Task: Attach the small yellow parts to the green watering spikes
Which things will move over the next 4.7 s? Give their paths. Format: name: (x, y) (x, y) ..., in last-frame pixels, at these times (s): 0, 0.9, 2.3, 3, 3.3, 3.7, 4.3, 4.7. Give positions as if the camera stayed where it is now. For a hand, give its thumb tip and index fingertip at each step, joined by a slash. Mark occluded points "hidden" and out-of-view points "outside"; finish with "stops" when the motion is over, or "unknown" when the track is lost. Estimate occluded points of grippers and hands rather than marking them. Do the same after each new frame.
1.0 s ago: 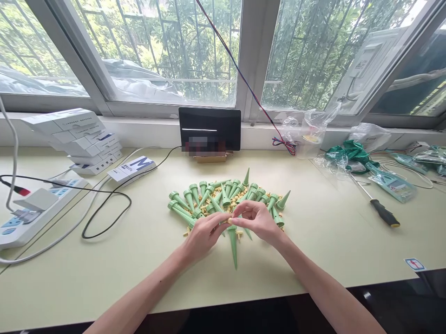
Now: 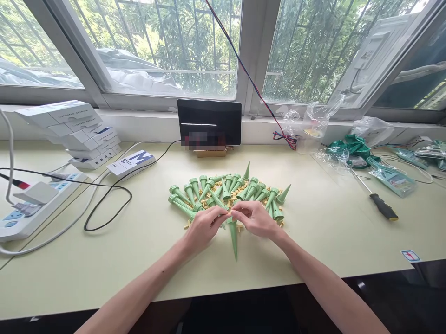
green watering spike: (234, 238) (230, 235) (230, 228) stops
small yellow valve: (231, 214) (245, 203) (238, 216) stops
left hand: (227, 214)/(227, 220) (232, 220)/(234, 218) (229, 215)/(231, 211) stops
right hand: (231, 213)/(229, 219) (247, 207)/(246, 205) (244, 220)/(240, 217) (242, 221)/(238, 220) (241, 221)/(240, 228) (240, 221)/(238, 221) stops

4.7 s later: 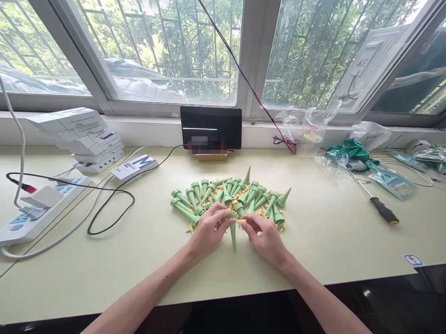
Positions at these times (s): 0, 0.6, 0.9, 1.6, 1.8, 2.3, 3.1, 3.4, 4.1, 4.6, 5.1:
right hand: (244, 224)/(241, 224) (244, 224)/(242, 232) (243, 224)/(239, 222) (245, 223)/(247, 235) (245, 223)/(248, 237) (244, 226)/(241, 224) (242, 228)/(241, 226) (244, 224)/(247, 238) (243, 225)/(244, 231) (243, 225)/(241, 226) (243, 226)/(245, 234)

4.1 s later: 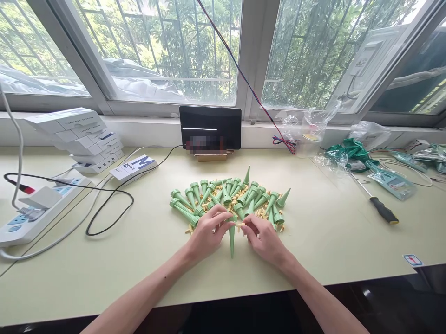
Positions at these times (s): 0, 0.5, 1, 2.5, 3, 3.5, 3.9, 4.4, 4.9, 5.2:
left hand: (231, 223)/(234, 219) (231, 221)/(234, 217) (231, 222)/(235, 218) (237, 231)/(235, 222) (237, 229)/(234, 221) (237, 231)/(235, 223) stops

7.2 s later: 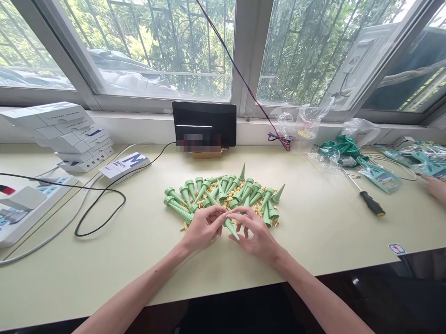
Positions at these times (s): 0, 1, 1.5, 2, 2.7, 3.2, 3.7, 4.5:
green watering spike: (230, 225) (295, 201) (288, 193) stops
left hand: (229, 215)/(230, 216) (229, 220)/(227, 229) (230, 221)/(228, 232) (230, 221)/(227, 233) (231, 231)/(230, 238) (230, 233)/(226, 243) (231, 232)/(228, 241) (230, 223)/(226, 235)
right hand: (233, 235)/(226, 218) (294, 200)/(295, 206) (283, 196)/(286, 200) (283, 197)/(291, 192) (260, 208)/(258, 208) (224, 201)/(219, 199) (227, 200)/(224, 199) (232, 195)/(230, 193)

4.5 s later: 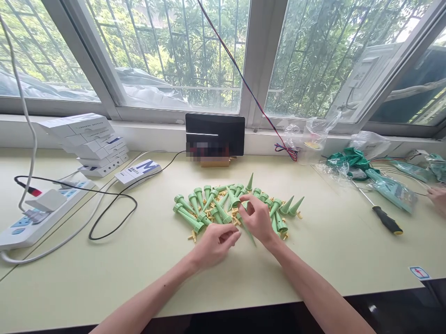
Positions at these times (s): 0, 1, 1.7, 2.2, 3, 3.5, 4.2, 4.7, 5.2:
left hand: (239, 233)/(235, 245) (224, 212)/(225, 211) (219, 206)/(216, 215) (222, 209)/(219, 218) (225, 209)/(220, 221) (225, 211)/(221, 222) (223, 208)/(220, 219) (217, 204)/(216, 211) (217, 206)/(216, 210)
right hand: (241, 204)/(239, 202) (236, 218)/(229, 215) (235, 215)/(232, 208) (237, 214)/(233, 211) (236, 212)/(232, 212) (238, 206)/(233, 207) (233, 212)/(229, 213) stops

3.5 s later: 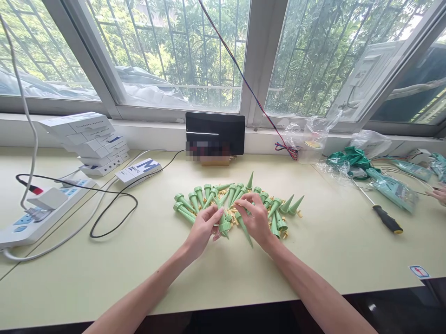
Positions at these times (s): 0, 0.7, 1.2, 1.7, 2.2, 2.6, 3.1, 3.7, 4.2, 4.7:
green watering spike: (223, 216) (221, 214) (218, 210) (216, 208) (217, 209) (217, 208) (218, 208) (219, 209) (220, 210) (223, 212)
small yellow valve: (235, 204) (230, 209) (229, 210) (229, 211) (227, 211) (227, 211) (227, 212) (229, 214) (229, 215) (232, 213)
left hand: (225, 209)/(221, 221) (222, 207)/(219, 218) (217, 202)/(216, 209) (217, 205)/(215, 209) (221, 208)/(219, 213) (220, 210)/(219, 214) (222, 210)/(218, 216) (223, 212)/(220, 218) (224, 215)/(223, 218) (226, 217)/(230, 214)
right hand: (238, 204)/(233, 206) (233, 210)/(229, 212) (231, 213)/(228, 213) (232, 213)/(229, 214) (232, 215)/(228, 212) (232, 216)/(227, 213) (232, 215)/(228, 216) (231, 214)/(229, 218) (232, 214)/(235, 223) (235, 210)/(240, 223)

